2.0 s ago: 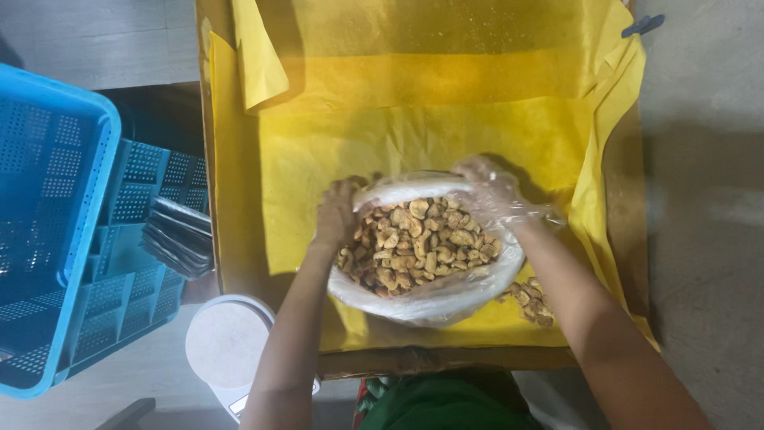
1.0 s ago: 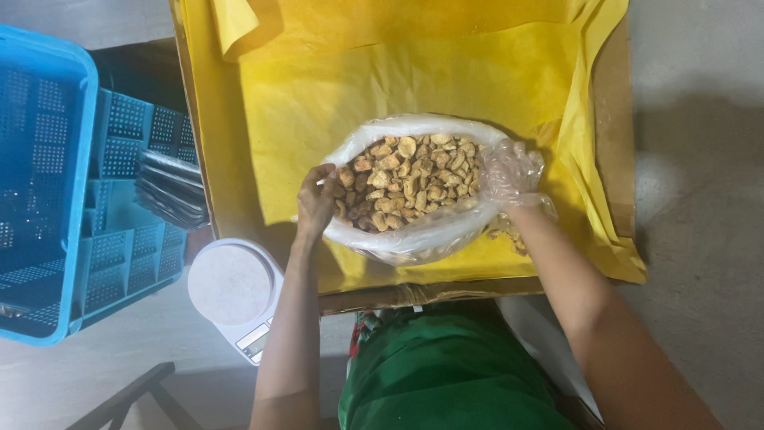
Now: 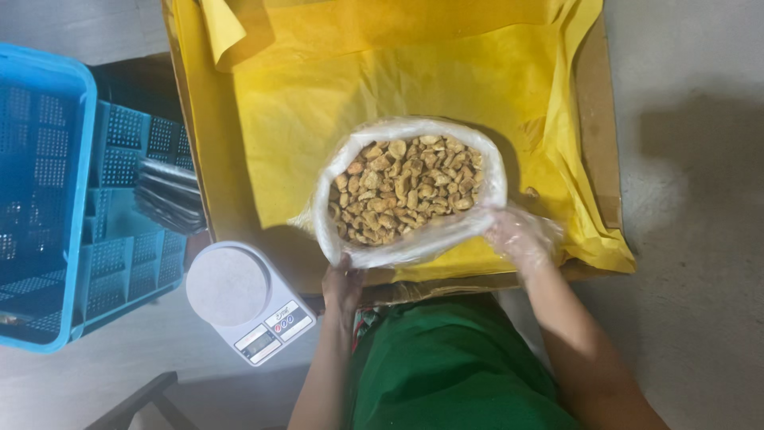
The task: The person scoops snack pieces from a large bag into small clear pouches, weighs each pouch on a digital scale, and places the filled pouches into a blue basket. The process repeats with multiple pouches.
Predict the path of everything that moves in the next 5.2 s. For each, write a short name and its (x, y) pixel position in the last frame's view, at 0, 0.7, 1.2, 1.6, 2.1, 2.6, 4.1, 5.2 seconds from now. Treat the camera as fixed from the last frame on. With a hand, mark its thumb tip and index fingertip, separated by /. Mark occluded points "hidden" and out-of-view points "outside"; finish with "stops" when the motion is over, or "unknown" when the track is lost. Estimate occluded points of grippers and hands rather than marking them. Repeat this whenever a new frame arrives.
left hand: (345, 254)/(345, 247) (332, 202)/(314, 210) (305, 188)/(302, 193) (346, 172)/(333, 155) (346, 172)/(337, 157) (359, 158)/(358, 149) (319, 167)/(323, 165) (486, 204)/(482, 192)
right hand: (489, 209)/(483, 207) (477, 166)/(500, 155) (489, 151)/(501, 144) (441, 197)/(425, 186) (466, 178)/(455, 184) (465, 187)/(457, 195) (423, 162)/(412, 152) (400, 209)/(381, 168)

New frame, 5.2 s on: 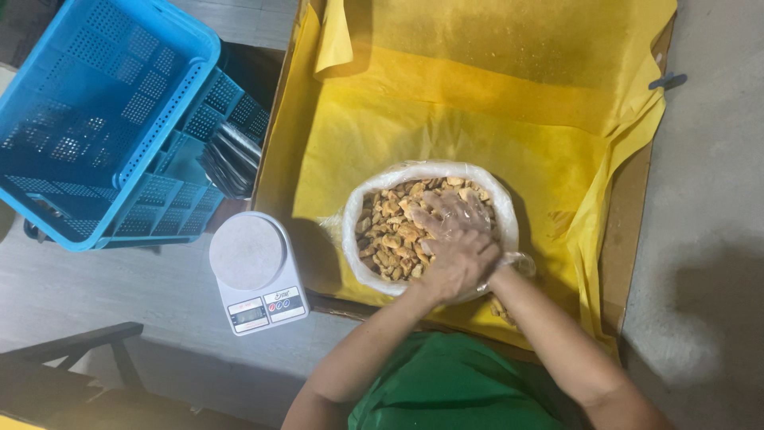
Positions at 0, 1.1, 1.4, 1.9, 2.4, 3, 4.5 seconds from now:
clear pouch with silver backing: hidden (227, 180) (202, 177) (317, 179) (397, 146) (390, 162) (432, 189)
left hand: (500, 267)/(500, 255) (223, 181)/(224, 187) (199, 184)/(200, 184) (382, 213)/(370, 218) (403, 208)/(408, 195) (424, 209)/(429, 194) (346, 179)/(357, 168)
right hand: (420, 244)/(417, 202) (419, 242)/(425, 230) (404, 231)/(414, 221) (369, 204)/(364, 201) (418, 195)/(420, 196) (429, 192)/(424, 194) (488, 206)/(486, 195)

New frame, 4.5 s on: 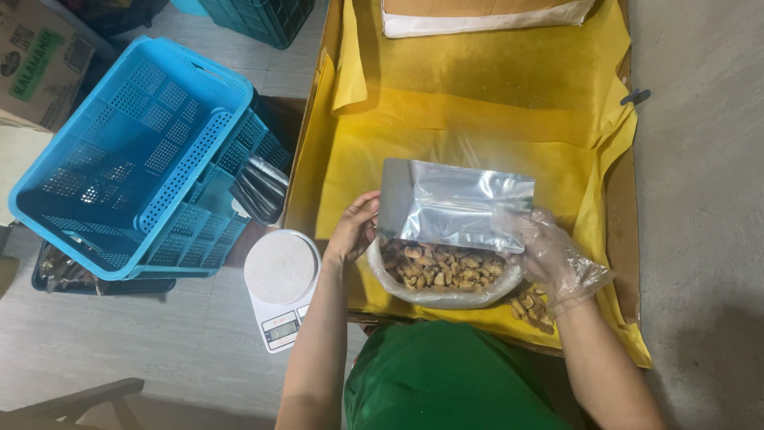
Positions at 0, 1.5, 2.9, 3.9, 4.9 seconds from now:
clear pouch with silver backing: (456, 205) (466, 222) (352, 216) (447, 232) (469, 220)
left hand: (375, 202)/(384, 192) (405, 211)/(407, 214) (326, 231)/(341, 190) (460, 253)/(447, 211) (473, 248)/(455, 204)
right hand: (512, 215)/(507, 208) (500, 229)/(494, 230) (427, 253)/(431, 217) (527, 198)/(518, 174) (548, 182)/(537, 173)

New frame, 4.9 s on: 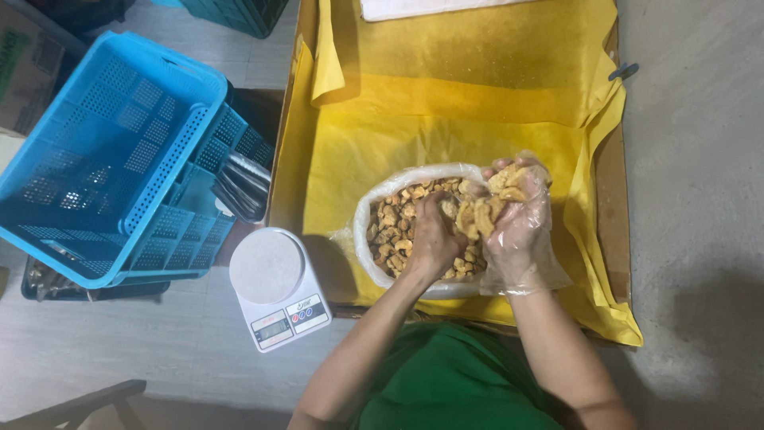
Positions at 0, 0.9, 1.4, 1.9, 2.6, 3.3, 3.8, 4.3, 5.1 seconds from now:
clear pouch with silver backing: (454, 213) (449, 218) (444, 220) (416, 220) (369, 221) (382, 217) (449, 221) (445, 221) (386, 233)
handful of snack pieces: (495, 201) (471, 201) (453, 215) hidden hidden hidden hidden hidden hidden
handful of snack pieces: hidden hidden hidden hidden hidden (437, 213) (470, 200) (462, 220) hidden
left hand: (459, 241)/(439, 197) (459, 236)/(439, 194) (443, 241)/(437, 198) (422, 221)/(422, 194) (359, 239)/(362, 197) (372, 242)/(372, 192) (457, 239)/(441, 195) (446, 229)/(450, 197) (383, 243)/(380, 209)
right hand: (530, 172)/(519, 163) (492, 174)/(500, 159) (474, 176)/(481, 162) (439, 254)/(445, 238) (405, 274)/(395, 253) (434, 222)/(430, 216) (473, 211)/(480, 176) (489, 215)/(464, 186) (417, 260)/(424, 242)

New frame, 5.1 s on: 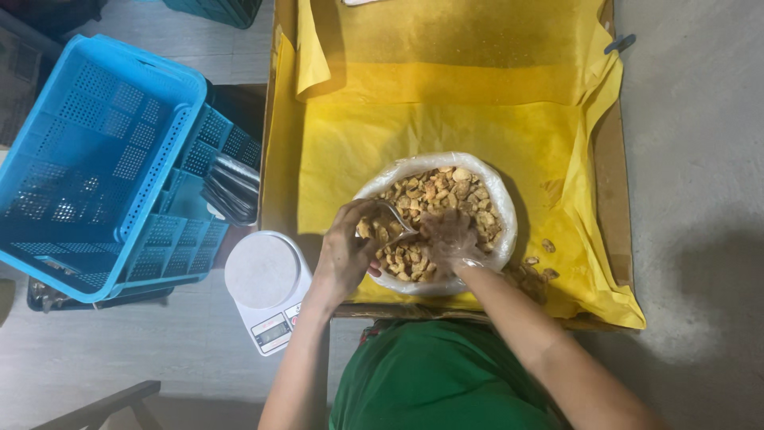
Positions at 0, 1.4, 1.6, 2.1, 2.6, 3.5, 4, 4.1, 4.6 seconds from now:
clear pouch with silver backing: (384, 227) (470, 215) (470, 212) (457, 215) (444, 220) (336, 239) (207, 294) (204, 295) (178, 319)
left hand: (381, 238)/(378, 203) (479, 234)/(462, 183) (475, 233)/(462, 195) (441, 233)/(449, 193) (440, 230)/(442, 199) (314, 264)/(318, 220) (166, 310)/(154, 275) (163, 313)/(155, 281) (184, 354)/(97, 294)
right hand: (420, 250)/(426, 231) (509, 200)/(504, 187) (527, 193)/(513, 181) (525, 184)/(506, 182) (511, 236)/(454, 220) (455, 252)/(455, 239) (422, 253)/(420, 239) (422, 253)/(420, 240) (423, 243)/(423, 235)

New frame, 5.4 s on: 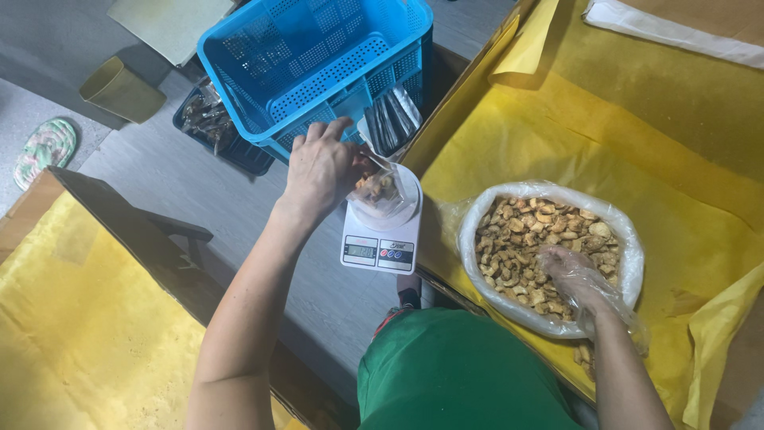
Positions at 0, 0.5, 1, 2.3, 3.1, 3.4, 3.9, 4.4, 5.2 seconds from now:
clear pouch with silver backing: (377, 186) (374, 185) (375, 187) (516, 293) (504, 292) (518, 301) (476, 308) (258, 127) (301, 160)
left hand: (362, 169)/(356, 160) (353, 162)/(349, 154) (352, 163)/(347, 161) (530, 221)/(509, 221) (526, 222)/(529, 209) (491, 241)/(487, 227) (444, 248)/(443, 215) (224, 105)/(244, 81) (295, 172)/(312, 147)
right hand: (543, 256)/(541, 249) (544, 256)/(544, 249) (544, 259)/(541, 250) (553, 224)/(545, 199) (543, 219)/(525, 206) (559, 221)/(535, 210) (491, 231)/(481, 237) (360, 123)/(359, 115) (364, 128)/(373, 136)

